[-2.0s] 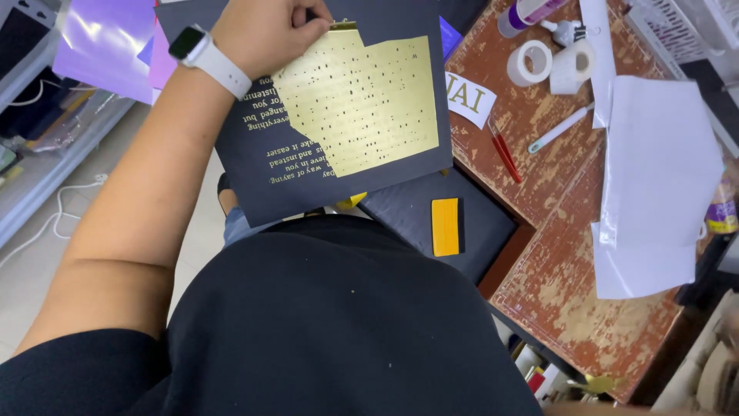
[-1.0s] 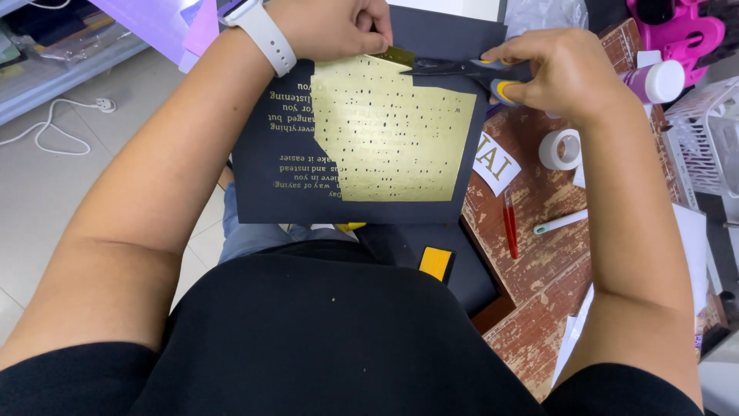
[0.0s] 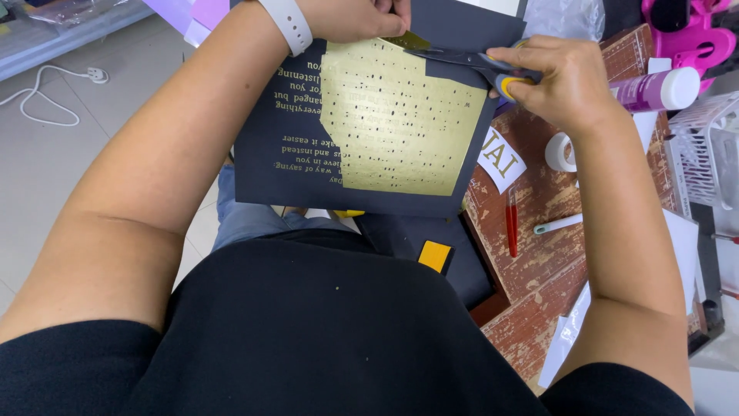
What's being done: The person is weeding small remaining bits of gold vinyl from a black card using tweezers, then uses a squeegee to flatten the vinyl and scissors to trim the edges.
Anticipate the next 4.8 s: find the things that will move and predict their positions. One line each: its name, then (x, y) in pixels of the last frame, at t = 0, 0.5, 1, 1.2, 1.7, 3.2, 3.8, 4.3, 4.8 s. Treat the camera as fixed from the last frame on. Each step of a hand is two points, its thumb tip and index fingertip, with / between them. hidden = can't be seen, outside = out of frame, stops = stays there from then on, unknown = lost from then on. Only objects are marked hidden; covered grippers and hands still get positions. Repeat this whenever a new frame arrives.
scissors with yellow and grey handles: (476, 61) (468, 66) (464, 65) (457, 66) (445, 63) (415, 53) (407, 53) (383, 52) (410, 227)
narrow gold vinyl strip: (408, 40) (406, 44) (404, 44) (403, 45) (399, 45) (393, 38) (390, 37) (384, 35) (402, 56)
right hand: (505, 78)/(492, 51) (504, 81)/(486, 62) (489, 83)/(480, 61) (487, 84)/(474, 62) (473, 84)/(459, 59) (449, 75)/(428, 49) (431, 79)/(419, 50) (415, 75)/(394, 51) (421, 263)/(420, 238)

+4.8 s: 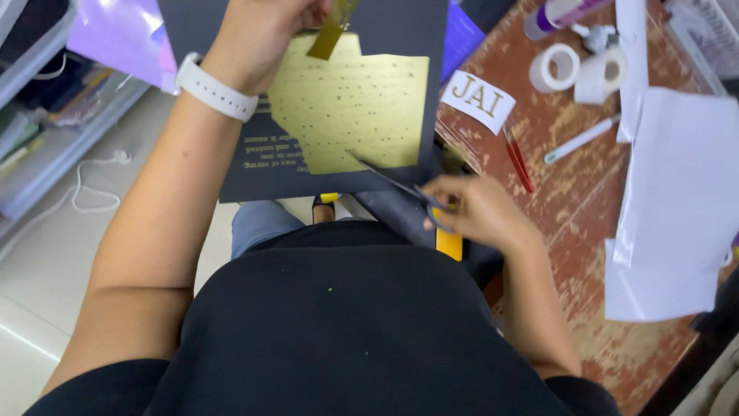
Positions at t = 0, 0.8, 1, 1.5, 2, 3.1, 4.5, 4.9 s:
black card with gold vinyl lettering: (318, 81) (318, 81) (318, 81) (318, 81) (318, 81) (318, 81) (302, 67) (307, 68)
scissors with yellow and grey handles: (416, 194) (528, 232) (438, 201) stops
narrow gold vinyl strip: (333, 25) (471, 203) (448, 236) (458, 216) (454, 174) (510, 220) stops
left hand: outside (448, 215)/(479, 190) (428, 248)/(456, 226) (431, 242)/(461, 206) (446, 196)/(439, 149) (381, 201)/(393, 196) (279, 54)/(277, 12) (313, 65)/(316, 16)
right hand: (428, 221)/(420, 198) (479, 239)/(493, 226) (459, 237)/(456, 234) (459, 204)/(456, 212) (455, 176)/(467, 176) (530, 216)/(518, 224) (464, 142)/(468, 133) (477, 187)/(484, 181)

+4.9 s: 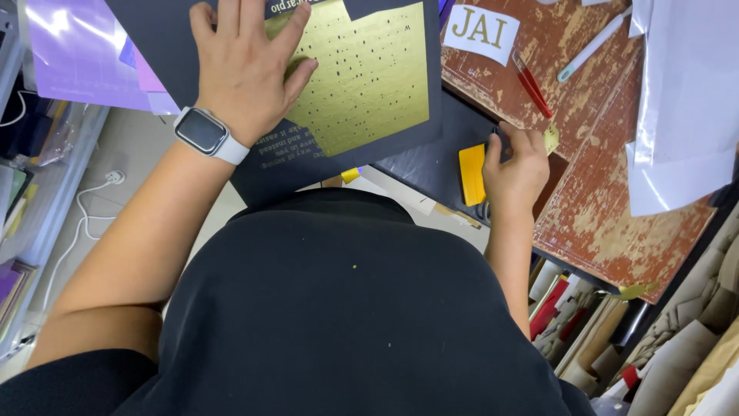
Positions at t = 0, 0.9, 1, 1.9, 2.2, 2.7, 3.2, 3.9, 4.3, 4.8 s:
black card with gold vinyl lettering: (298, 55) (282, 60) (281, 64) (287, 70) (284, 71) (289, 65) (288, 69) (292, 71) (297, 80) (289, 71)
yellow squeegee: (473, 174) (469, 165) (471, 162) (364, 69) (345, 27) (327, 46) (416, 54) (252, 54) (242, 61) (246, 100)
left hand: (310, 55)/(302, 2) (217, 91)/(186, 46) (230, 93)/(190, 35) (178, 49)/(186, 32) (177, 47)/(185, 29) (183, 45)/(190, 28) (179, 47)/(170, 25) (176, 46)/(191, 38) (186, 49)/(193, 49) (174, 44)/(193, 40)
right hand: (498, 133)/(503, 124) (468, 169)/(484, 161) (461, 168)/(491, 159) (356, 66)/(380, 24) (343, 21)/outside (318, 54)/(355, 15) (410, 44)/(459, 23) (270, 62)/(291, 15) (259, 59)/(280, 20) (275, 106)/(290, 55)

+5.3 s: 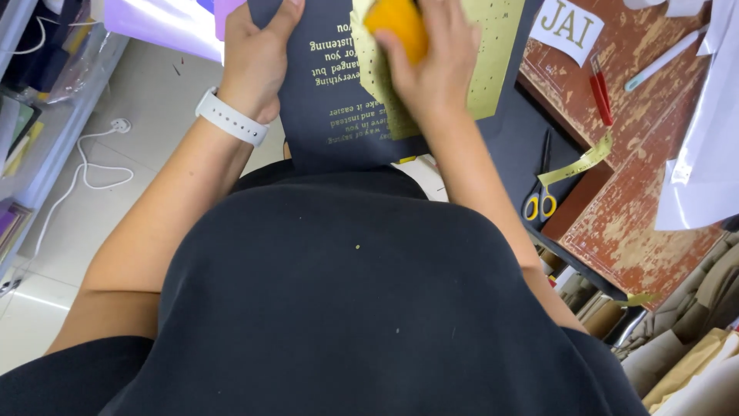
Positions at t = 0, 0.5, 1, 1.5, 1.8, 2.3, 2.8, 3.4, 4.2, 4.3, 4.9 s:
black card with gold vinyl lettering: (387, 49) (386, 41) (378, 32) (390, 26) (391, 19) (394, 25) (394, 25) (394, 25) (388, 26) (380, 22) (397, 34)
yellow squeegee: (397, 25) (400, 69) (440, 69) (499, 150) stops
left hand: outside outside outside (364, 11)/outside (361, 11)/outside (357, 10)/outside (358, 12)/outside (356, 7)/outside (290, 54)/(222, 40) (301, 88)/(276, 77) (306, 99)/(280, 67)
right hand: (381, 30)/outside (383, 81)/(415, 34) (419, 79)/(458, 44) (501, 117)/(514, 109) (433, 25)/outside outside outside outside outside outside outside

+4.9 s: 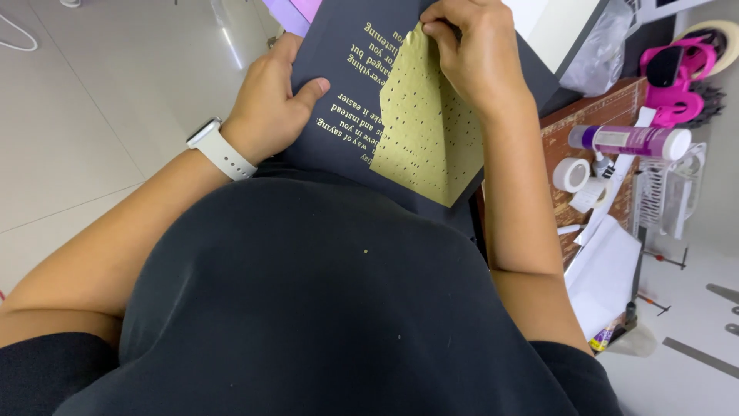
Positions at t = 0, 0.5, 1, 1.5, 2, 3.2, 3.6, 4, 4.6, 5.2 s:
left hand: (324, 81)/(320, 41) (325, 82)/(318, 47) (323, 84)/(316, 47) (324, 84)/(318, 48) (325, 84)/(318, 51) (393, 31)/(348, 23) (403, 35)/(356, 45) (405, 34)/(360, 42) (413, 37)/(364, 44) (415, 36)/(366, 44)
right hand: (433, 21)/(424, 20) (433, 18)/(427, 22) (439, 29)/(426, 7) (437, 27)/(429, 24) (438, 25)/(434, 25) (438, 45)/(430, 43) (436, 50)/(436, 49) (442, 52)/(440, 52) (439, 55)/(439, 58) (441, 62)/(439, 64)

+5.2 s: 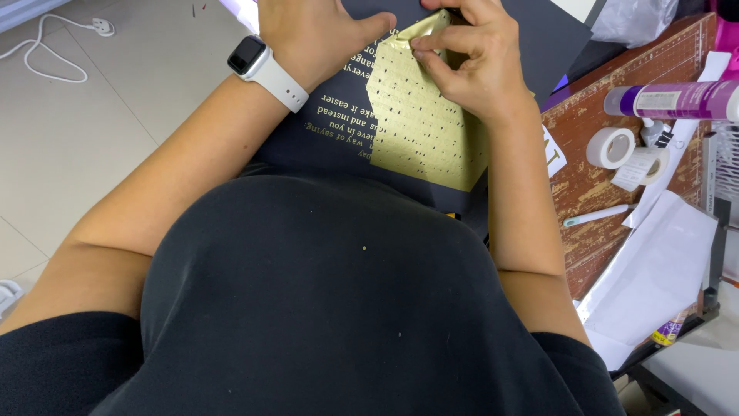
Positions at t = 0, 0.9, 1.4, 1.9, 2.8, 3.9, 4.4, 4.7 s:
left hand: (393, 17)/(340, 35) (393, 18)/outside (398, 5)/outside unknown
right hand: (417, 44)/(414, 47) (411, 41)/(414, 45) (418, 40)/(419, 44) (439, 15)/(414, 21) (436, 19)/(431, 14) (434, 18)/(426, 16) (426, 22)/(427, 25) (447, 39)/(434, 24)

